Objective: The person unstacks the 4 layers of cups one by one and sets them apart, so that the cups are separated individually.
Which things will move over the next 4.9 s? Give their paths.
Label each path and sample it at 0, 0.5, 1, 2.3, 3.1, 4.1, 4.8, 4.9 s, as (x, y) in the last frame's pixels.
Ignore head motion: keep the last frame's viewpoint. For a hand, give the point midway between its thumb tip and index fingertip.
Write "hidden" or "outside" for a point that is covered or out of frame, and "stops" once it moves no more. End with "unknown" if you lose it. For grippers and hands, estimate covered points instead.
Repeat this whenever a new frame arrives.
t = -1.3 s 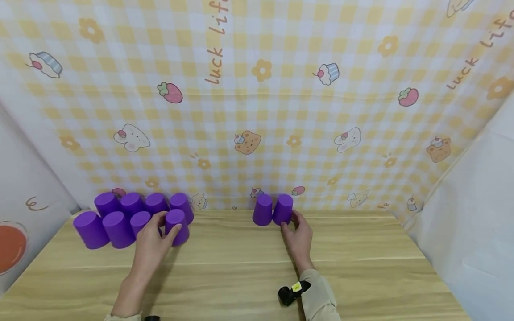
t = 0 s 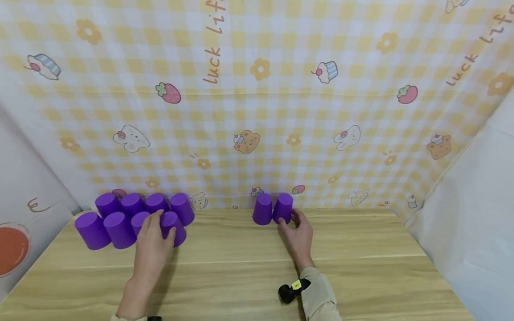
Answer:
purple plastic cup: (263, 209) (263, 209) (263, 209) (263, 208) (232, 203) (210, 205) (205, 208) (206, 208)
left hand: (163, 221) (169, 213) (215, 218) (260, 201) (229, 197) (204, 199) (201, 202) (201, 202)

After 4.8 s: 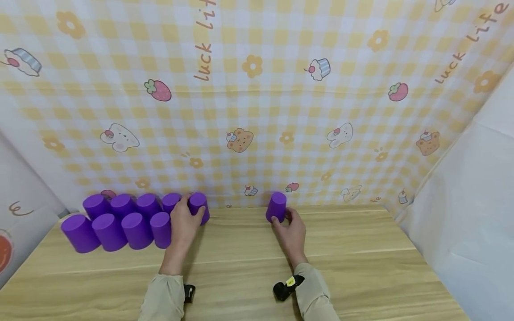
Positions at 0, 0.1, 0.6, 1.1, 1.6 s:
left hand: (194, 202) (193, 202) (193, 202) (200, 218) unknown

